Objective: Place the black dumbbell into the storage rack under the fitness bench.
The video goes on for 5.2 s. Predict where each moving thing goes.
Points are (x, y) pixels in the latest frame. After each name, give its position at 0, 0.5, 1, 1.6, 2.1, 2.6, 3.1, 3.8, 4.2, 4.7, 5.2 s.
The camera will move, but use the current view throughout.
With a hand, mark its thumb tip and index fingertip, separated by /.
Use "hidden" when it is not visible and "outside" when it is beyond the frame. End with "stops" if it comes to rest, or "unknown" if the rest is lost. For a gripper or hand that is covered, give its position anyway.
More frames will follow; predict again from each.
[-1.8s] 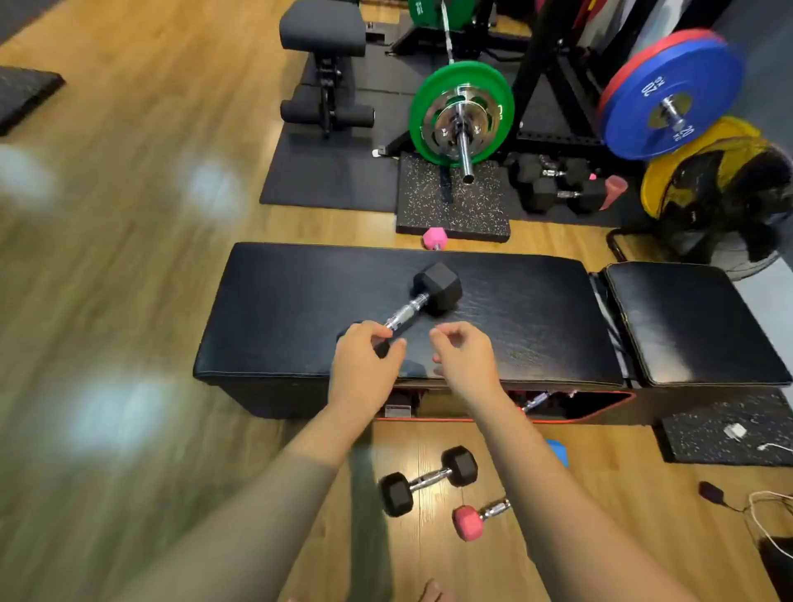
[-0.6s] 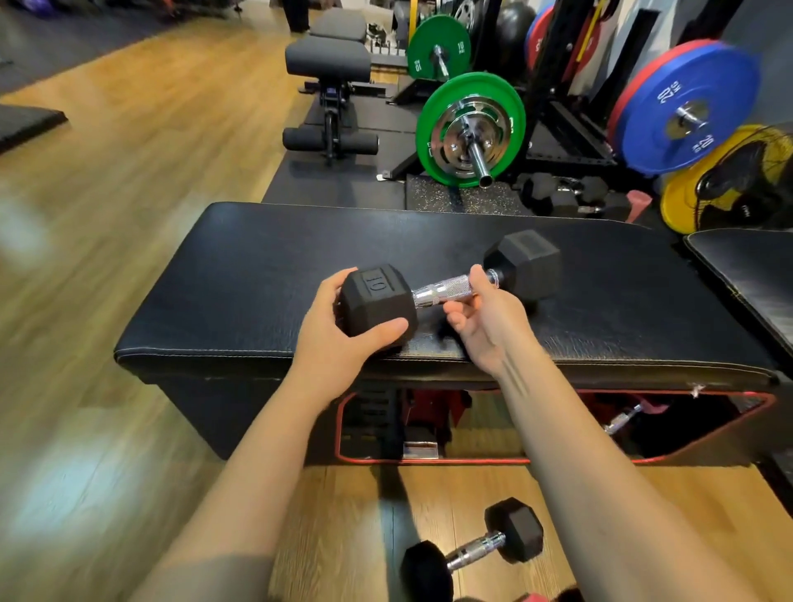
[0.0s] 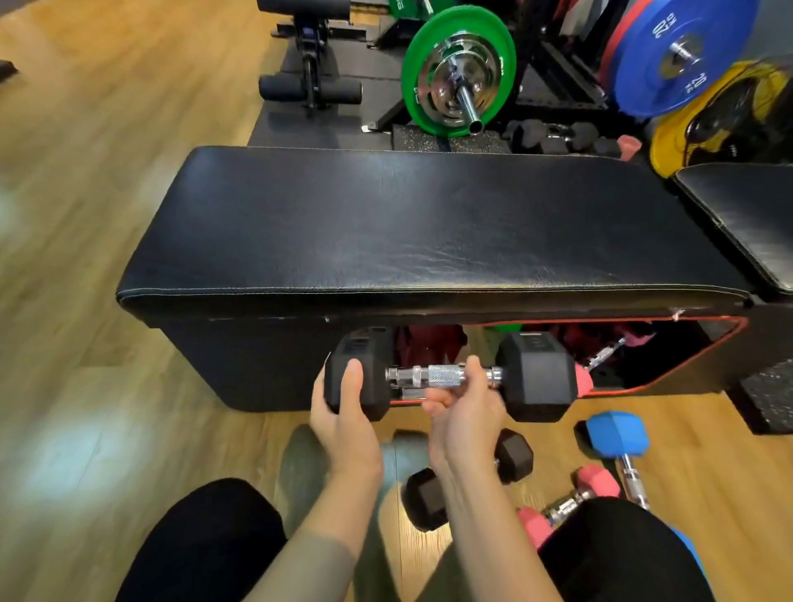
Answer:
black hex dumbbell: (446, 376) (436, 394) (426, 375) (422, 367) stops
black hex dumbbell: (466, 479) (466, 479) (466, 479) (466, 479) (466, 479) (466, 479) (466, 479) (470, 473) (470, 473) (476, 442) (474, 369)
left hand: (358, 361)/(346, 355) (383, 370)/(366, 370) (385, 356)/(369, 358) (378, 356)/(365, 353) (382, 350)/(371, 355) (378, 354)/(369, 354) (402, 395)/(371, 399) (453, 514)/(416, 468) (455, 512)/(417, 470) (453, 476)/(418, 425) (441, 397)/(400, 348)
right hand: (472, 359)/(461, 370) (451, 385)/(445, 389) (429, 372)/(429, 374) (425, 364)/(428, 373) (424, 372)/(423, 367) (421, 373)/(421, 364) (457, 411)/(445, 420) (474, 458)/(470, 465) (473, 458)/(467, 463) (482, 430)/(476, 434) (482, 352)/(475, 357)

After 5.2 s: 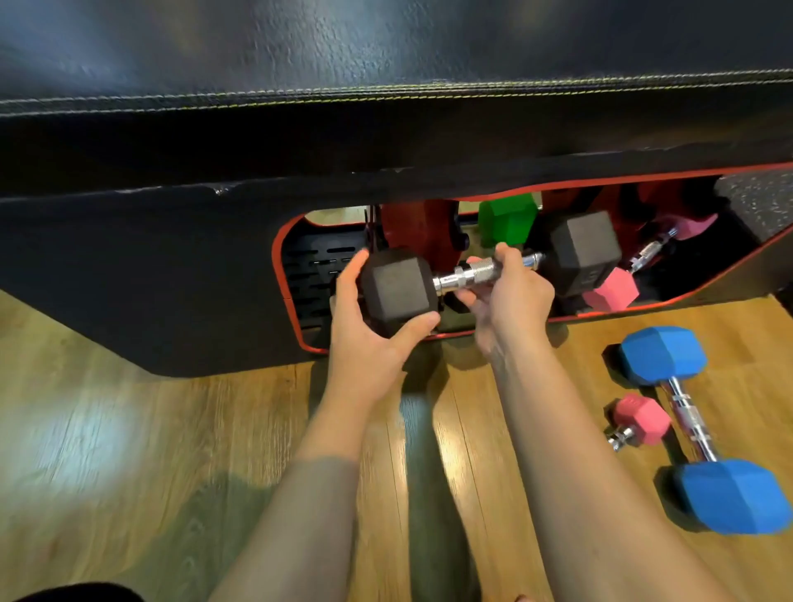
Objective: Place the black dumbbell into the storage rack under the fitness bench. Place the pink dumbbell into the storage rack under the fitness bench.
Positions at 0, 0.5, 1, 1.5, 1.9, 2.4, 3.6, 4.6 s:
black hex dumbbell: (487, 272) (438, 240) (424, 225) stops
left hand: (439, 317)/(368, 250) (380, 264)/(326, 219) (369, 232)/(338, 213) (364, 228)/(342, 221) (357, 226)/(320, 205) (358, 226)/(326, 206) (449, 292)/(394, 239) (781, 208)/(790, 175)
right hand: (494, 250)/(484, 259) (444, 233)/(436, 229) (421, 242)/(422, 226) (410, 233)/(419, 221) (407, 233)/(413, 223) (421, 223)/(426, 232) (447, 261)/(442, 255) (706, 394)/(684, 389)

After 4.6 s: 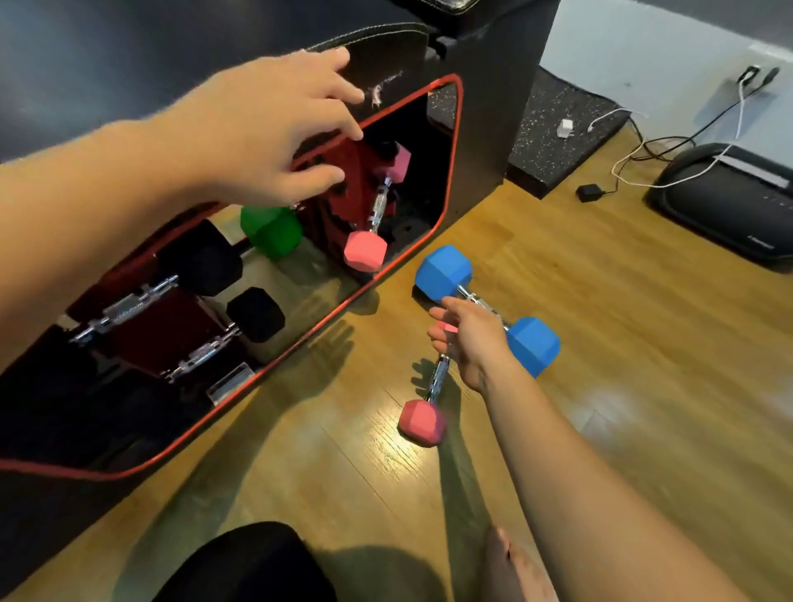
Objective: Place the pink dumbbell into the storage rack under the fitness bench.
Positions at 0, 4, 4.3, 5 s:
pink hex dumbbell: (437, 377) hidden (367, 167) (356, 155)
left hand: (340, 169)/(347, 134) (340, 218)/(365, 228) (335, 225)/(363, 228) (345, 209)/(364, 207)

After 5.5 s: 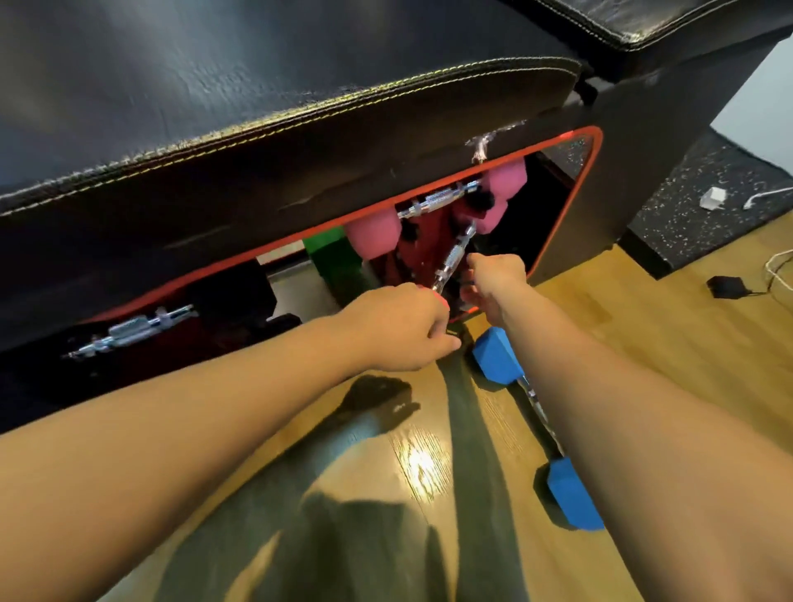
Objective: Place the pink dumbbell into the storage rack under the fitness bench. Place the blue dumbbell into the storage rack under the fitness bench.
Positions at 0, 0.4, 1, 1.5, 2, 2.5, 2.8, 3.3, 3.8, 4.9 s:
pink hex dumbbell: (455, 257) (452, 260) (454, 254) (443, 249) (432, 245) stops
blue hex dumbbell: (538, 410) (538, 410) (538, 410) (538, 410) (538, 410) (538, 410) (538, 410) (538, 410) (544, 440) (451, 428)
left hand: (458, 339)/(424, 344) (458, 319)/(394, 290) (445, 320)/(399, 292) (418, 287)/(380, 267) (382, 271)/(364, 260) (401, 277)/(370, 290) (436, 308)/(407, 344) (560, 453)/(533, 466) (542, 467)/(550, 431) (387, 432)/(391, 396)
right hand: (467, 261)/(466, 265) (452, 252)/(449, 263) (444, 248)/(449, 256) (434, 238)/(435, 246) (436, 254)/(431, 254) (469, 255)/(464, 260) (509, 285)/(509, 299) (536, 402)/(555, 409) (516, 393)/(533, 395) (461, 369)/(468, 383)

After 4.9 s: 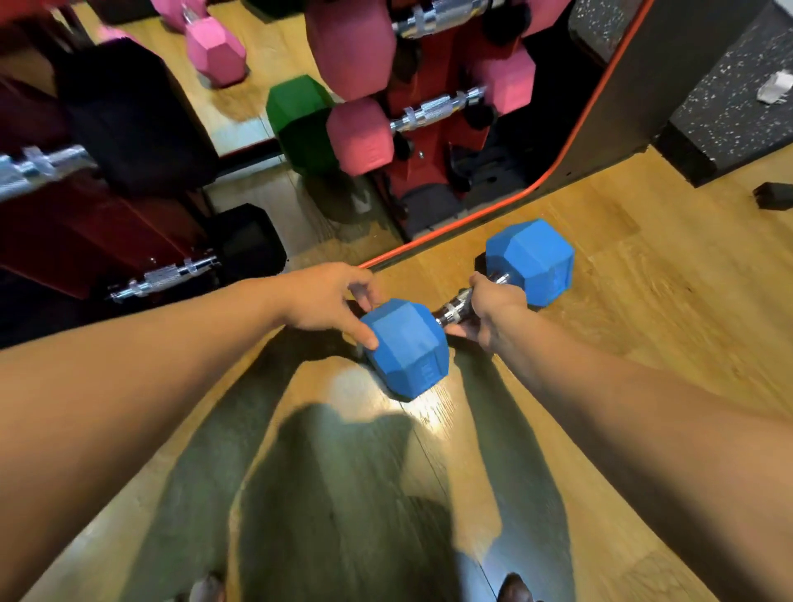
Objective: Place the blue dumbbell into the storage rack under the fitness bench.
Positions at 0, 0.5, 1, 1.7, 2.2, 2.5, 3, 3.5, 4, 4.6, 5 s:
blue hex dumbbell: (471, 302) (465, 296) (464, 294) (446, 193) (440, 189) (433, 181) (421, 172) (433, 168) (423, 171) (432, 170) (425, 176)
left hand: (375, 347)/(381, 308) (431, 375)/(372, 292) (428, 371)/(382, 299) (399, 261)/(351, 186) (396, 248)/(363, 180) (388, 238)/(350, 173) (380, 224)/(341, 175) (387, 215)/(349, 166) (382, 215)/(341, 175) (384, 213)/(350, 163) (374, 218)/(339, 175)
right hand: (466, 279)/(474, 294) (467, 272)/(470, 290) (469, 270)/(468, 286) (456, 194)/(446, 197) (445, 213)/(437, 199) (441, 217)/(447, 198) (429, 196)/(425, 184) (436, 188)/(434, 179) (430, 198)/(424, 184) (433, 186)/(432, 179) (426, 191)/(430, 185)

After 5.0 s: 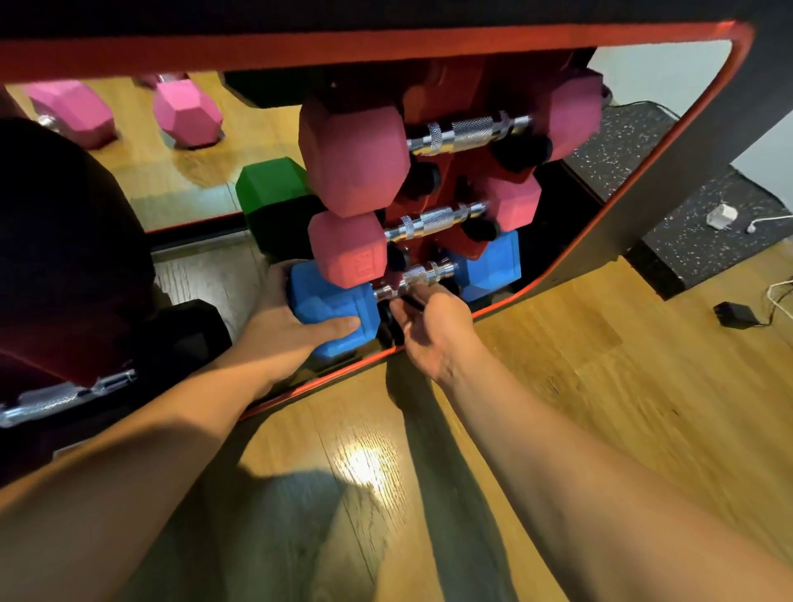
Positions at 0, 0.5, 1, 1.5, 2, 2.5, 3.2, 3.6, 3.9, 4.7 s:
left hand: (352, 325)/(313, 269) (350, 322)/(314, 266) (361, 319)/(326, 259) (365, 321)/(320, 258) (376, 326)/(337, 292) (402, 317)/(341, 312) (399, 299)/(299, 268) (391, 296)/(306, 270) (386, 293)/(316, 273) (389, 293)/(306, 281)
right hand: (412, 294)/(415, 284) (416, 285)/(410, 278) (422, 282)/(418, 275) (416, 280)/(414, 278) (444, 301)/(456, 320) (518, 283)/(545, 266) (467, 272)/(520, 256) (459, 273)/(506, 256) (463, 273)/(503, 254) (461, 266)/(514, 237)

